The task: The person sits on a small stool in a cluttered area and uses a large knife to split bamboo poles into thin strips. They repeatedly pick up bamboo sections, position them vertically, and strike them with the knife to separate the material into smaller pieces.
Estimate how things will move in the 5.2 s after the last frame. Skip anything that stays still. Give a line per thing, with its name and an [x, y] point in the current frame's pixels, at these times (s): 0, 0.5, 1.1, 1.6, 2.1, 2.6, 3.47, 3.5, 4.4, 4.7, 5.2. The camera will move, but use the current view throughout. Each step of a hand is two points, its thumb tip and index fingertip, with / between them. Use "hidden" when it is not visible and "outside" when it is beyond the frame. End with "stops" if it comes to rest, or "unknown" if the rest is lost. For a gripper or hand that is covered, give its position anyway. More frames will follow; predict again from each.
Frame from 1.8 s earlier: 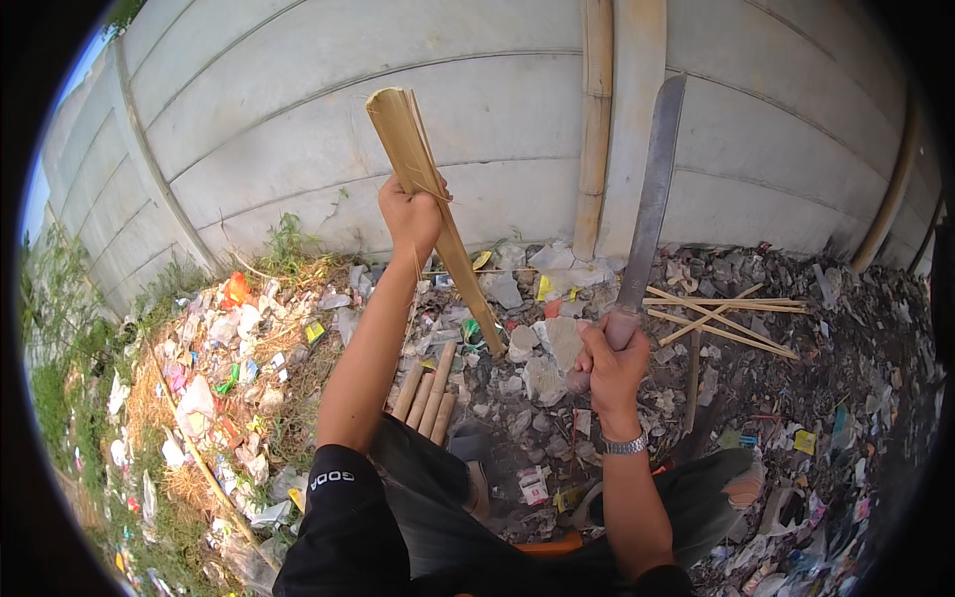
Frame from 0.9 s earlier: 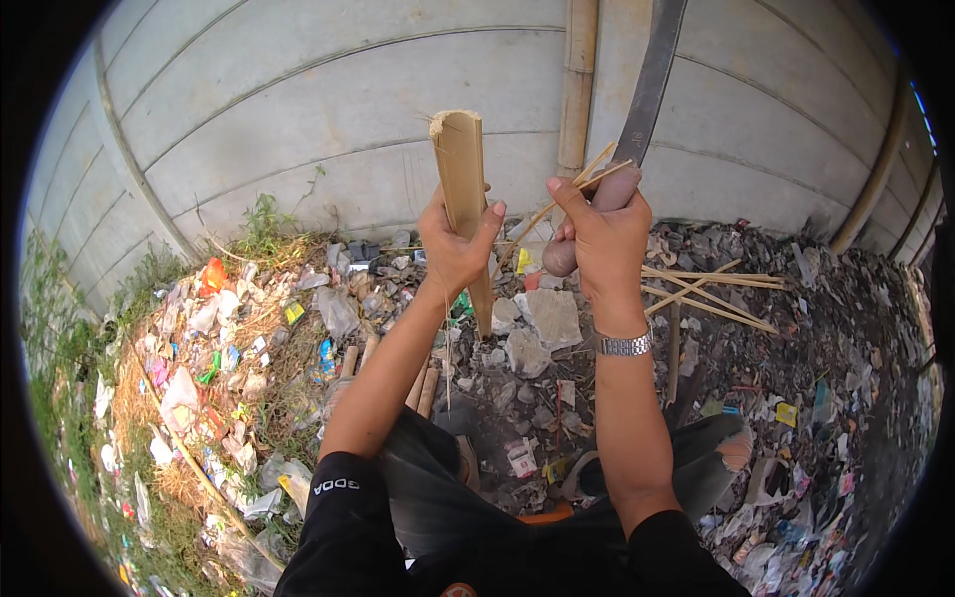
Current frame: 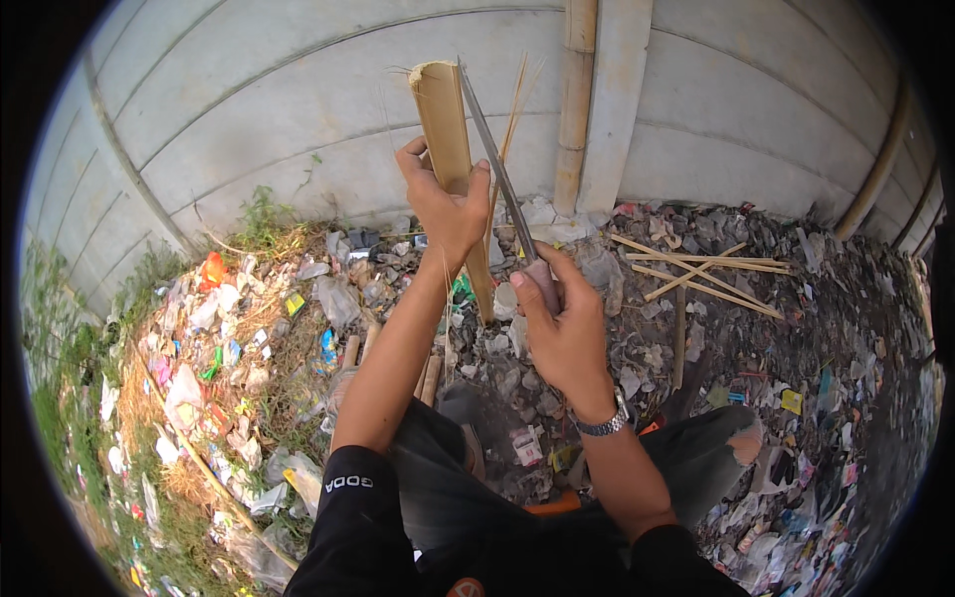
large knife: [507, 194] [490, 289] [561, 232] [544, 265] [548, 192] [556, 348] [605, 194] [610, 193] [700, 203] [685, 200] [681, 198]
split bamboo section: [460, 194] [457, 204] [513, 134] [506, 148] [520, 165] [466, 163] [546, 127] [548, 128] [648, 187] [625, 181] [624, 170]
thin bamboo sliver: [507, 134] [534, 150] [538, 104] [595, 159] [560, 116] [722, 212] [733, 334] stops
left hand: [480, 153]/[441, 142] [451, 155]/[425, 147] outside [485, 34]/[467, 34] [487, 34]/[478, 40] [407, 48]/[401, 53] [539, 66]/[558, 71] [555, 68]/[569, 74] [425, 282]/[387, 279] [641, 206]/[628, 158] [625, 167]/[619, 159]
right hand: [521, 275]/[536, 250] [497, 350]/[511, 350] [562, 285]/[578, 292] [548, 301]/[547, 321] [554, 243]/[563, 265] [560, 365]/[560, 384] [553, 274]/[585, 254] [552, 271]/[585, 251] [630, 244]/[647, 253] [613, 250]/[634, 257] [604, 251]/[627, 256]

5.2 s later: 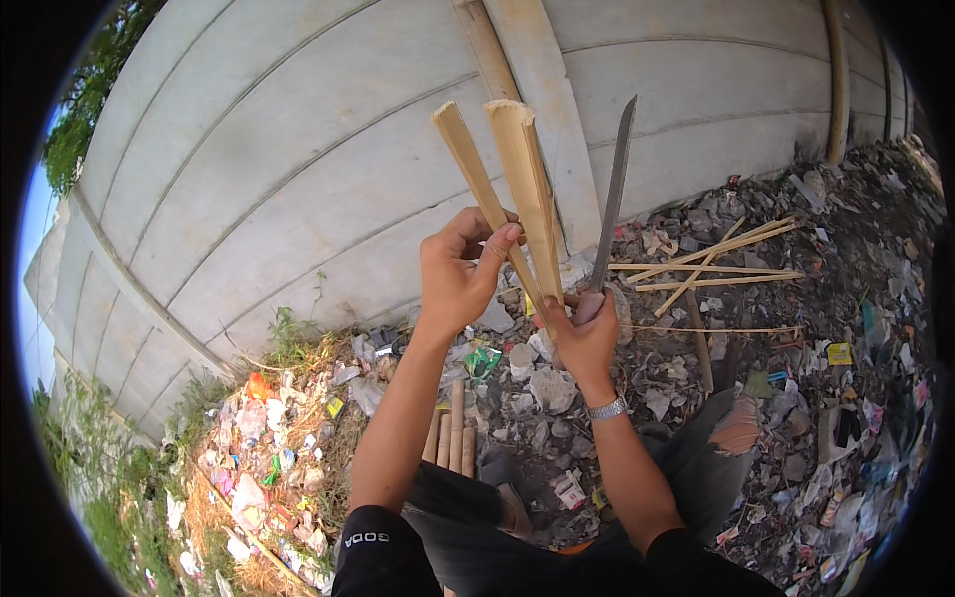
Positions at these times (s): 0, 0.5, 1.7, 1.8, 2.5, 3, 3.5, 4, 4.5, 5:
large knife: [610, 221] [597, 213] [533, 216] [532, 240] [519, 225] [519, 260] [521, 278] [515, 261] [592, 36] [582, 184]
split bamboo section: [533, 224] [498, 213] [517, 213] [510, 216] [494, 194] [494, 236] [491, 220] [478, 210] [548, 161] [572, 178]
left hand: [513, 229]/[512, 222] [476, 192]/[476, 197] [499, 186]/[487, 182] [494, 196]/[483, 186] [446, 59]/[437, 47] [417, 68]/[415, 64] [391, 83]/[385, 69] [387, 77]/[366, 64] [442, 344]/[435, 310] [433, 337]/[425, 305]
right hand: [551, 301]/[579, 296] [571, 302]/[595, 295] [563, 337]/[576, 277] [560, 335]/[571, 281] [537, 284]/[556, 278] [541, 309]/[559, 312] [541, 320]/[547, 344] [542, 306]/[563, 325] [597, 68]/[632, 105] [604, 207]/[621, 231]

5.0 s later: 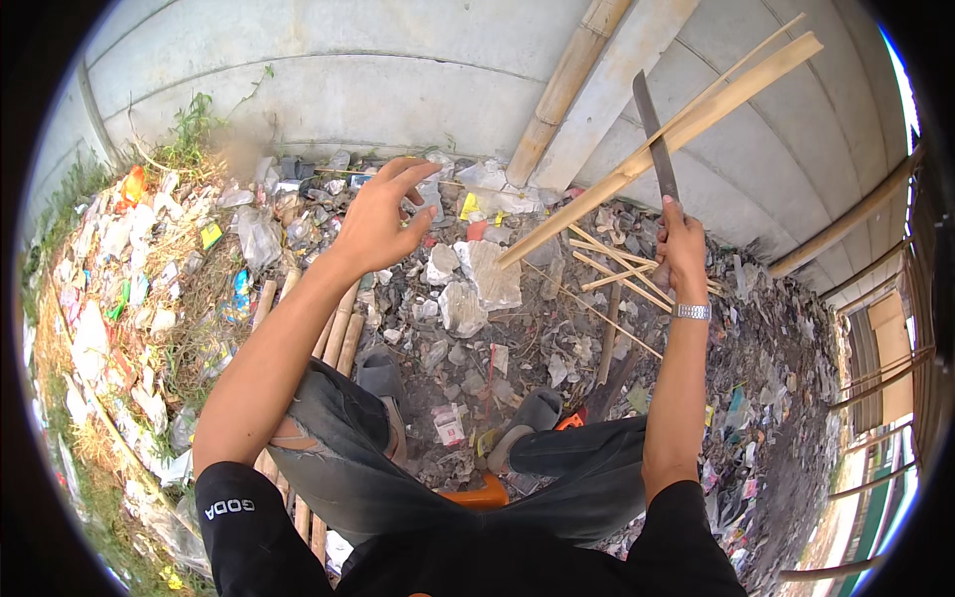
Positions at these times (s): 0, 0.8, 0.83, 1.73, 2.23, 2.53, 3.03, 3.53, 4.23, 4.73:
large knife: [661, 161] [730, 177] [747, 171] [798, 134] [610, 133] [748, 99] [523, 268] [562, 161] [546, 190] [507, 230]
split bamboo section: [657, 149] [710, 155] [714, 149] [706, 85] [614, 110] [669, 48] [576, 311] [721, 219] [594, 110] [538, 120]
left hand: [424, 211]/[436, 167] [391, 198]/[390, 159] [387, 197]/[384, 159] [393, 202]/[389, 166] [390, 199]/[388, 158] [376, 205]/[374, 168] [419, 197]/[411, 159] [709, 236]/[730, 180] unknown
right hand: [668, 196]/[662, 224] [729, 206]/[713, 232] [747, 198]/[730, 225] [768, 150]/[748, 180] [606, 178]/[608, 201] [727, 116]/[711, 148] [526, 305]/[539, 314] [598, 229]/[616, 233] [563, 243]/[574, 258] [515, 276]/[528, 288]

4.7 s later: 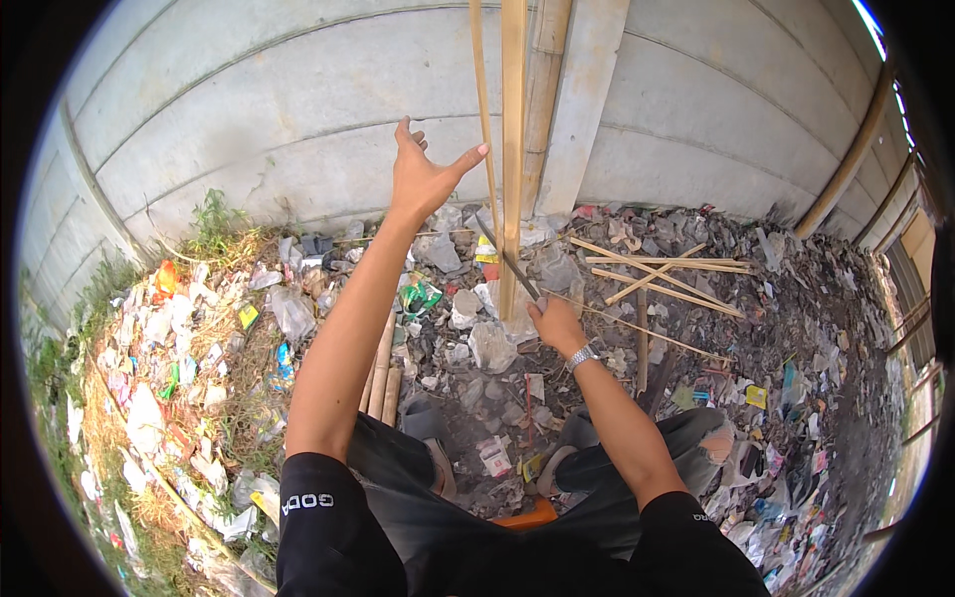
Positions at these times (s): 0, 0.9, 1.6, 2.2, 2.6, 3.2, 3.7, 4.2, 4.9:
large knife: [512, 264] [476, 293] [527, 402] [525, 392] [534, 330] [590, 260] [577, 327] [547, 331] [595, 302]
split bamboo section: [510, 157] [432, 178] [394, 150] [659, 250] stops
left hand: [486, 151]/[401, 124] [440, 117]/[414, 122] [271, 95]/[281, 102] [583, 327]/[571, 301] [460, 324]/[452, 293] [415, 302]/[400, 275] [431, 311]/[421, 283] [416, 305]/[403, 279] [340, 418]/[329, 411]
right hand: [528, 305]/[544, 313] [481, 339]/[490, 344] [542, 408]/[548, 411] [521, 406]/[528, 407] [519, 369]/[525, 373] [588, 276]/[590, 280] [566, 338]/[569, 345] [546, 359]/[549, 374] [607, 328]/[605, 335]

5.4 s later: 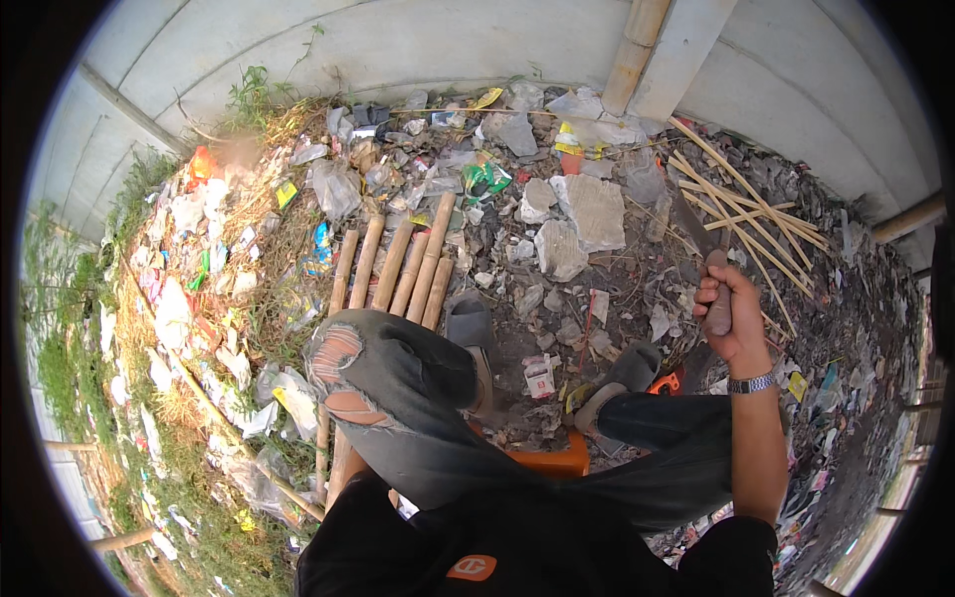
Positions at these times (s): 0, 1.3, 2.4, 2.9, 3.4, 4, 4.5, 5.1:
large knife: [698, 239] [712, 256] [726, 251] [726, 253] [765, 171] hidden [892, 148] [869, 165]
round bamboo pole: hidden outside [602, 11] [508, 5] [522, 70] [561, 83] [580, 106] [585, 110]
left hand: [391, 380]/[375, 373] outside [635, 32]/outside [542, 22]/outside [544, 106]/[521, 65] [561, 138]/[547, 89] [573, 156]/[566, 103] [576, 157]/[568, 107]
right hand: [714, 267]/[711, 271] [695, 281]/[693, 296] [709, 280]/[705, 293] [710, 278]/[706, 289] [744, 279]/[731, 268] unknown

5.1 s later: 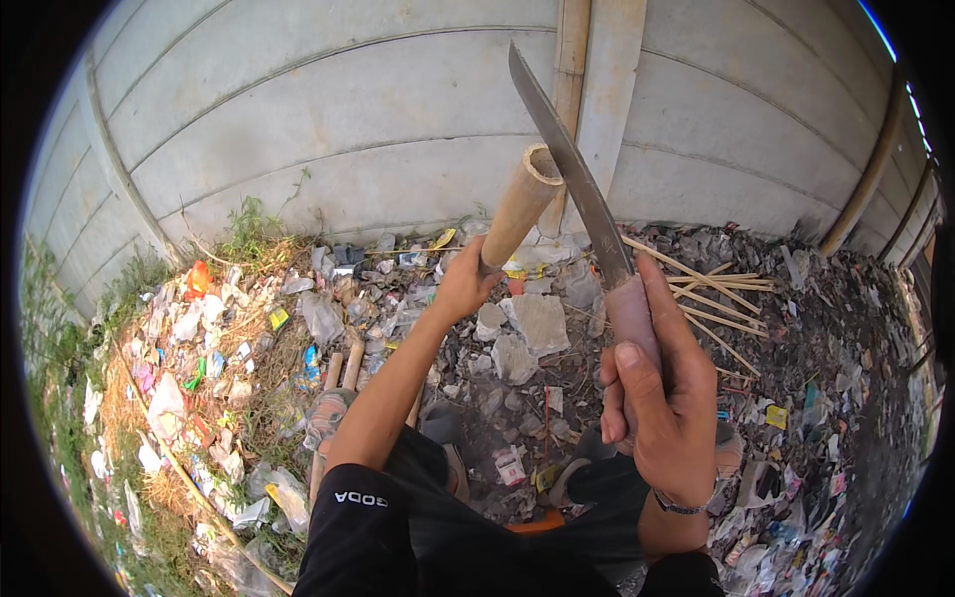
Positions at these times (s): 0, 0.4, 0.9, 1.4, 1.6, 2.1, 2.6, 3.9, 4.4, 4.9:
large knife: [591, 209] [617, 208] [682, 193] [593, 217] [588, 228] [599, 229] [645, 238] [660, 261] hidden hidden
round bamboo pole: [503, 239] [505, 240] [508, 231] [507, 240] [507, 242] [511, 248] [536, 259] [542, 271] [526, 138] [625, 113]
left hand: [501, 274]/[491, 239] [505, 273]/[495, 237] [506, 269]/[495, 235] [503, 276]/[493, 238] [502, 279]/[493, 241] [499, 287]/[487, 250] [519, 293]/[506, 258] [520, 299]/[512, 270] [535, 175]/[512, 136] [610, 136]/[581, 90]
right hand: [626, 349]/[641, 271] [682, 326]/[668, 257] [707, 329]/[737, 249] [619, 356]/[633, 275] [595, 365]/[624, 275] [606, 357]/[619, 286] [649, 353]/[661, 303] [659, 376]/[682, 314] unknown

